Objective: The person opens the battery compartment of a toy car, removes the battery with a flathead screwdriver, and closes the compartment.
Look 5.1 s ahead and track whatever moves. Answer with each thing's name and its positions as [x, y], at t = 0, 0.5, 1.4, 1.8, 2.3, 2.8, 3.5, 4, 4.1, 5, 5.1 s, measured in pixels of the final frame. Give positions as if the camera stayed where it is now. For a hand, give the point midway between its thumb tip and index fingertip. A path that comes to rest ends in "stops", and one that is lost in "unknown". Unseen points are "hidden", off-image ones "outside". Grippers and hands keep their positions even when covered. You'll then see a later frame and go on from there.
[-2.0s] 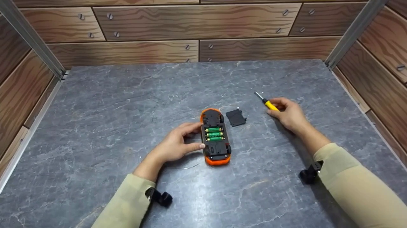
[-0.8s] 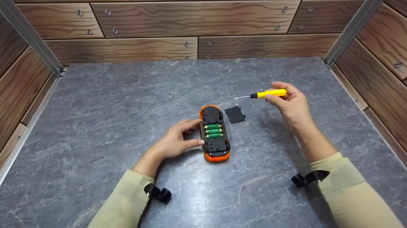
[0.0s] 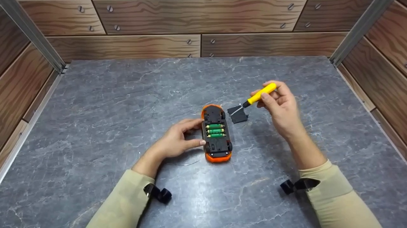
yellow-handled screwdriver: [256, 98] [243, 107] [240, 110] [239, 111] [240, 110] [240, 110] [243, 109] stops
right hand: [265, 94] [252, 105] [247, 108] [248, 108] [248, 108] [249, 107] [252, 106] [253, 105] stops

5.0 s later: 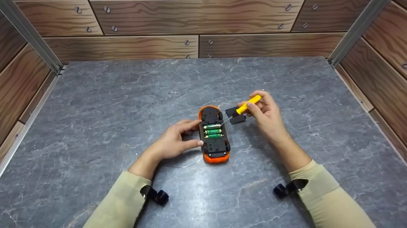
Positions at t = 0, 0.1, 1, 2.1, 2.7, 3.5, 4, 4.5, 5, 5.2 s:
right hand: [252, 104] [252, 104] [252, 103] [248, 105] [246, 108] [246, 106] [245, 106] [244, 108] [247, 109] [248, 109]

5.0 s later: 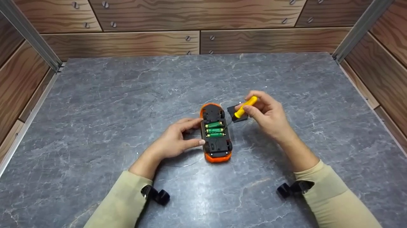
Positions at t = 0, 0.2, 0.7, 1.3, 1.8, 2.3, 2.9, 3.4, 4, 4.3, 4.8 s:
yellow-handled screwdriver: [242, 111] [243, 111] [244, 110] [246, 109] [246, 108] [246, 108] [247, 107] [247, 107] [248, 107] stops
right hand: [249, 108] [251, 107] [253, 107] [255, 105] [255, 104] [254, 104] [256, 103] [256, 102] [257, 102] stops

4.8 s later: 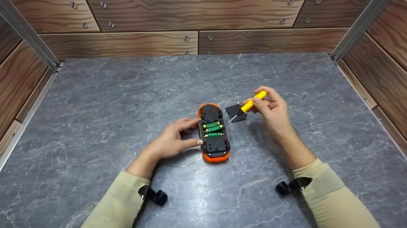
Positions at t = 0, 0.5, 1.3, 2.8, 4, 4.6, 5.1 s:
yellow-handled screwdriver: [249, 105] [244, 110] [240, 113] [239, 118] [243, 117] stops
right hand: [256, 100] [251, 105] [246, 109] [246, 116] [252, 114] stops

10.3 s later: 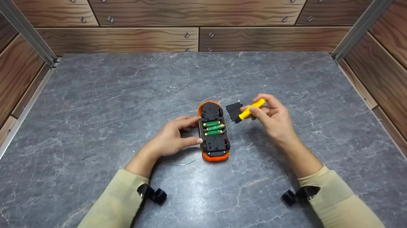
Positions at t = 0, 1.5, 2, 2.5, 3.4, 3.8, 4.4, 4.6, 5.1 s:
yellow-handled screwdriver: [247, 113] [257, 103] [265, 97] [266, 92] [264, 92] [261, 93] [259, 95] [257, 97] [256, 99]
right hand: [255, 109] [268, 99] [276, 96] [277, 91] [273, 94] [270, 96] [267, 99] [266, 102] [265, 103]

